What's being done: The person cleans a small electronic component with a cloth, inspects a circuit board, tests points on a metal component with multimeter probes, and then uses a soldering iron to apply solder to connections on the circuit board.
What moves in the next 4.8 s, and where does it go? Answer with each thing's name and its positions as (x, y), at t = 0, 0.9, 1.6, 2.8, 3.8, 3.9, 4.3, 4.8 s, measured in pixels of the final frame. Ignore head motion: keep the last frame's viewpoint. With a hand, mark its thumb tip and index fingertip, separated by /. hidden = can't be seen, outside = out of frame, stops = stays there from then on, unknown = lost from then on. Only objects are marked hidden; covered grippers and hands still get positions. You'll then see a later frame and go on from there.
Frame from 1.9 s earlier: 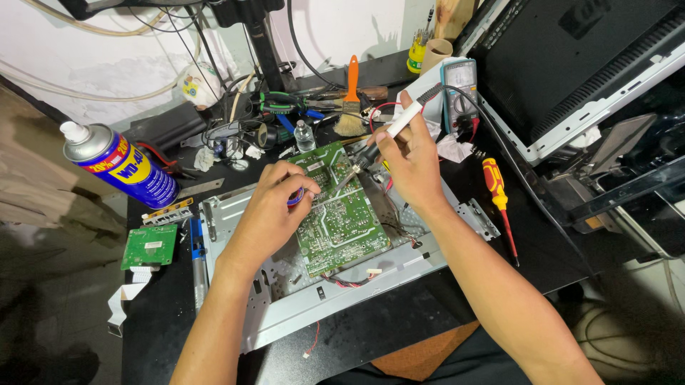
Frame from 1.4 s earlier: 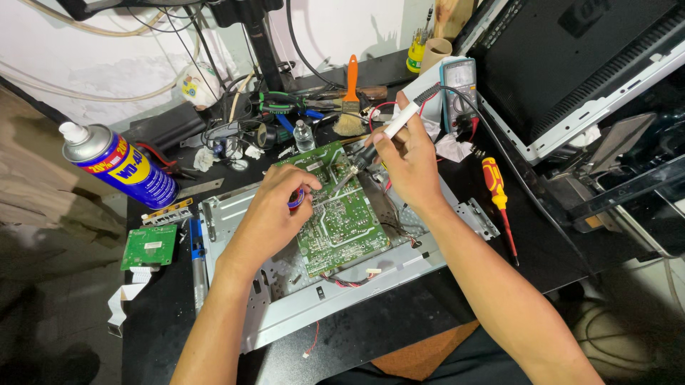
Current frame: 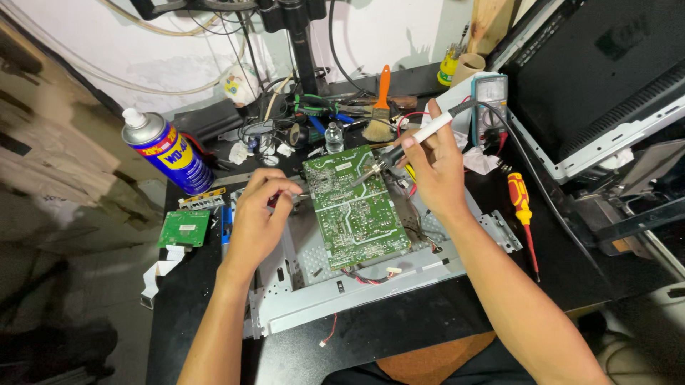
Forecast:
white-handled soldering iron: (416, 140) (406, 148) (402, 150) stops
small blue solder wire spool: (274, 199) (289, 197) (295, 199) stops
left hand: (290, 192)/(297, 187) (308, 197)/(306, 184) (315, 199)/(312, 189) stops
right hand: (408, 140)/(431, 102) (397, 148)/(414, 129) (393, 153)/(410, 131) stops

